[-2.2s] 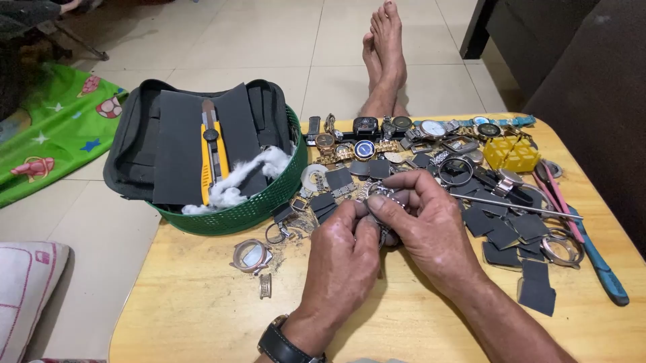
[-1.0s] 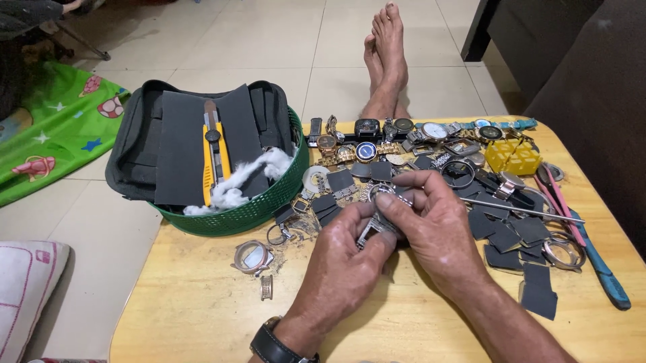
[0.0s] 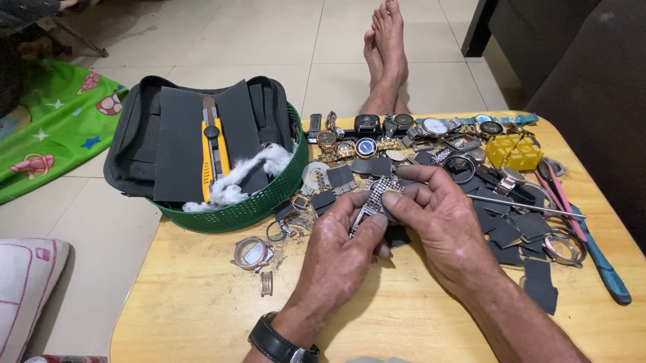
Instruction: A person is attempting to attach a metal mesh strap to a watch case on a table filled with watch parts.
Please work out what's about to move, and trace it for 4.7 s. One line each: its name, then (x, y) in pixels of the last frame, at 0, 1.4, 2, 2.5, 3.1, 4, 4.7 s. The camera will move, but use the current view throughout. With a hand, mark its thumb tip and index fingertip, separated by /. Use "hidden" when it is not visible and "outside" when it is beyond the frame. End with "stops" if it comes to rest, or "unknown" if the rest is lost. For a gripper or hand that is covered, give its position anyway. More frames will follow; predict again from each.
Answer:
left hand: (381, 222)/(384, 199) (384, 228)/(397, 221) (385, 227)/(394, 225) (381, 226)/(393, 217) (382, 225)/(391, 218) (379, 222)/(387, 213) (387, 226)/(395, 225)
right hand: (394, 203)/(399, 172) (384, 195)/(389, 183) (383, 200)/(391, 181) (384, 203)/(391, 182) (394, 191)/(397, 174) (399, 195)/(399, 180) (388, 199)/(385, 196)

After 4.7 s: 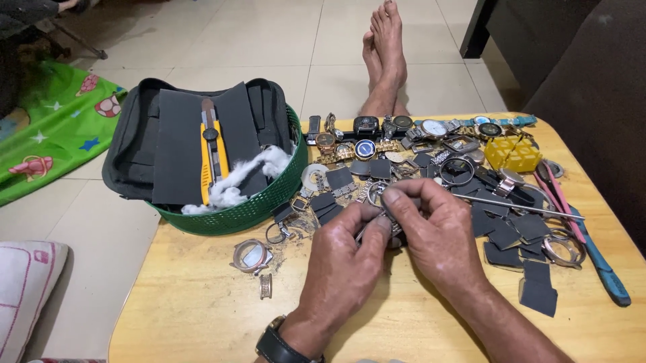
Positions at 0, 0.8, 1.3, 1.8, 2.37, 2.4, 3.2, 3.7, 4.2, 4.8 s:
small dark sandpaper piece: (389, 207) (375, 218) (376, 213) (386, 204) (377, 220) (379, 219) (379, 220) (383, 214) (378, 225) (385, 212)
left hand: (387, 229)/(395, 228) (365, 211)/(376, 217) (366, 211)/(379, 212) (375, 213)/(382, 220) (369, 213)/(375, 217) (368, 212)/(374, 216) (371, 215)/(377, 218) (372, 221)/(378, 225) (370, 215)/(378, 218) (375, 220)/(381, 224)
right hand: (388, 202)/(385, 198) (383, 218)/(382, 200) (384, 214)/(377, 204) (392, 201)/(393, 194) (388, 211)/(387, 206) (387, 214)/(386, 210) (386, 216)/(386, 212) (387, 213)/(389, 206) (383, 220)/(383, 215) (391, 211)/(391, 205)

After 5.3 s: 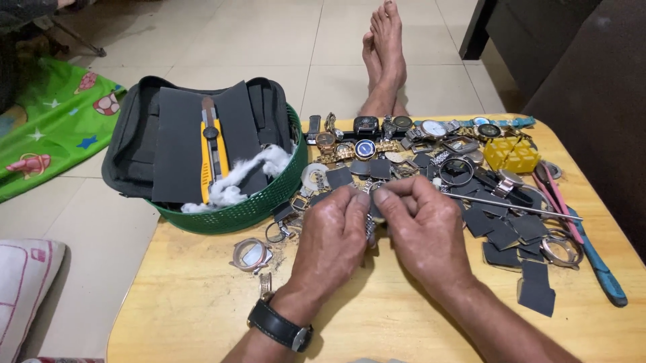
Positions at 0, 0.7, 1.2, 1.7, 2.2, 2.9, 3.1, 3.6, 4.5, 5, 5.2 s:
silver watch case with metal link strap: (370, 212) (367, 204) (376, 217) (372, 213) (372, 210) (370, 210) (365, 206) (364, 203) (370, 189) stops
left hand: (355, 198)/(370, 208) (359, 197)/(368, 203) (369, 204)/(373, 220) (366, 203)/(373, 212) (367, 203)/(372, 217) (361, 198)/(369, 204) (358, 196)/(366, 198) (357, 195)/(363, 203) (364, 198)/(369, 216) (359, 195)/(365, 208) (358, 196)/(362, 210)
right hand: (382, 191)/(378, 190) (380, 202)/(380, 198) (386, 198)/(386, 193) (383, 197)/(383, 191) (383, 198)/(384, 194) (380, 200)/(381, 193) (379, 197)/(380, 186) (375, 201)/(377, 198) (379, 201)/(380, 192) (375, 200)/(379, 194) (372, 205)/(375, 200)

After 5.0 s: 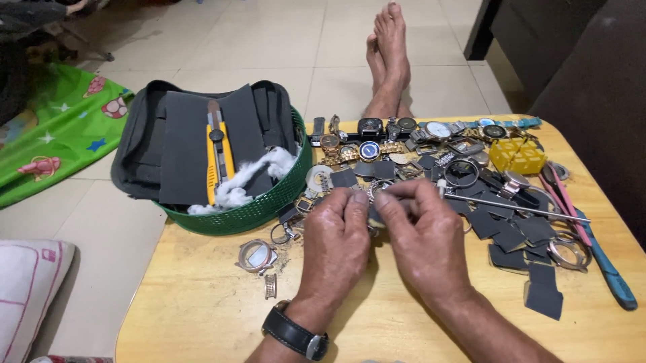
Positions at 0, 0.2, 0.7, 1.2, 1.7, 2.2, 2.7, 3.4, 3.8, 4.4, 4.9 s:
silver watch case with metal link strap: (373, 195) (373, 194) (377, 203) (377, 210) (377, 201) (378, 197) (382, 214) (371, 221) (385, 232) (380, 234) (378, 233)
small dark sandpaper piece: (376, 214) (373, 216) (380, 209) (381, 207) (378, 216) (380, 210) (388, 202) hidden hidden hidden hidden
left hand: (365, 199)/(371, 213) (364, 200)/(367, 214) (368, 203)/(370, 224) (369, 204)/(369, 226) (367, 203)/(374, 219) (371, 205)/(380, 216) (379, 224)/(392, 229) (374, 238)/(379, 208) (386, 251)/(387, 213) (394, 259)/(374, 213) (392, 254)/(370, 203)
right hand: (381, 204)/(385, 199) (378, 210)/(380, 205) (387, 200)/(391, 196) (388, 199)/(391, 196) (382, 207)/(382, 203) (384, 204)/(385, 197) (394, 197)/(400, 187) (376, 219)/(380, 205) (395, 227)/(401, 213) (388, 235)/(389, 209) (386, 216)/(385, 203)

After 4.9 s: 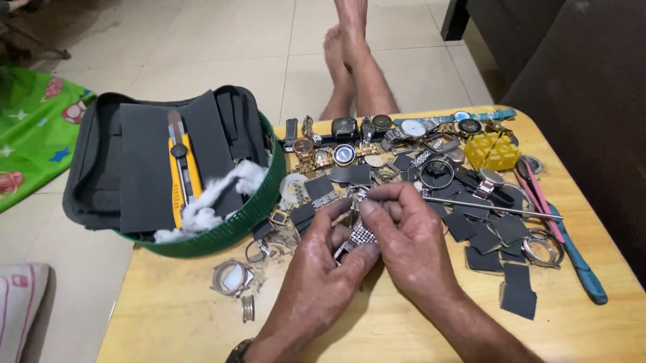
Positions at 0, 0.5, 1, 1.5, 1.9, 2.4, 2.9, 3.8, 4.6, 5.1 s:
silver watch case with metal link strap: (359, 230) (366, 226) (363, 221) (363, 220) (366, 221) (364, 220) (366, 220) (362, 218) (372, 226) (369, 221)
small dark sandpaper piece: hidden hidden (376, 200) (378, 201) (380, 201) hidden hidden (376, 215) (380, 200) (384, 196)
left hand: (373, 251)/(352, 199) (376, 249)/(379, 250) (377, 244)/(379, 236) (380, 245)/(382, 233) (383, 243)/(380, 232) (382, 245)/(380, 229) (384, 245)/(383, 231) (383, 242)/(379, 243) (387, 252)/(384, 235) (386, 247)/(386, 236)
right hand: (368, 212)/(367, 199) (372, 210)/(365, 194) (376, 210)/(374, 187) (372, 215)/(372, 195) (378, 212)/(372, 195) (375, 220)/(373, 192) (377, 214)/(378, 188) (378, 208)/(375, 202) (375, 206)/(382, 183) (375, 209)/(381, 180)

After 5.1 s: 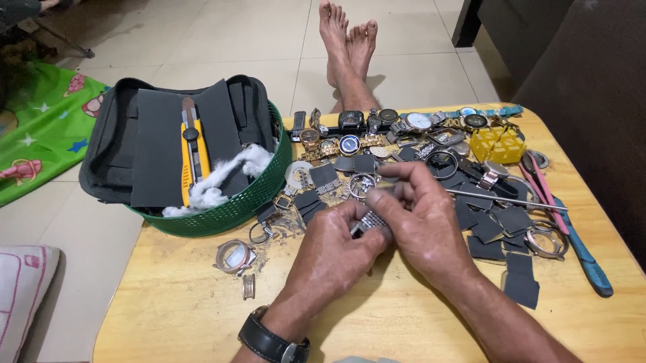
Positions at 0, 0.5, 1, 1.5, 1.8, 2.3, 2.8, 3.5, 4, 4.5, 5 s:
silver watch case with metal link strap: (367, 214) (367, 214) (371, 217) (358, 204) (358, 209) (361, 211) (369, 213) (361, 208) (358, 208) (351, 204) (357, 212)
small dark sandpaper piece: (383, 189) (381, 188) (386, 185) (386, 192) (367, 210) (366, 203) hidden hidden (364, 200) (365, 198) (360, 196)
left hand: (385, 239)/(385, 228) (384, 239)/(383, 232) (383, 240)/(385, 232) (350, 206)/(361, 196) (355, 201)/(369, 202) (356, 207)/(371, 195) (361, 208)/(376, 197) (355, 202)/(366, 189) (350, 201)/(362, 187) (344, 200)/(352, 185) (349, 200)/(360, 186)
right hand: (374, 201)/(379, 173) (374, 200)/(381, 173) (378, 192)/(382, 177) (395, 189)/(386, 178) (368, 206)/(366, 192) (366, 205)/(366, 194) (375, 190)/(374, 177) (371, 186)/(372, 170) (365, 190)/(372, 183) (365, 187)/(368, 180) (361, 186)/(360, 186)

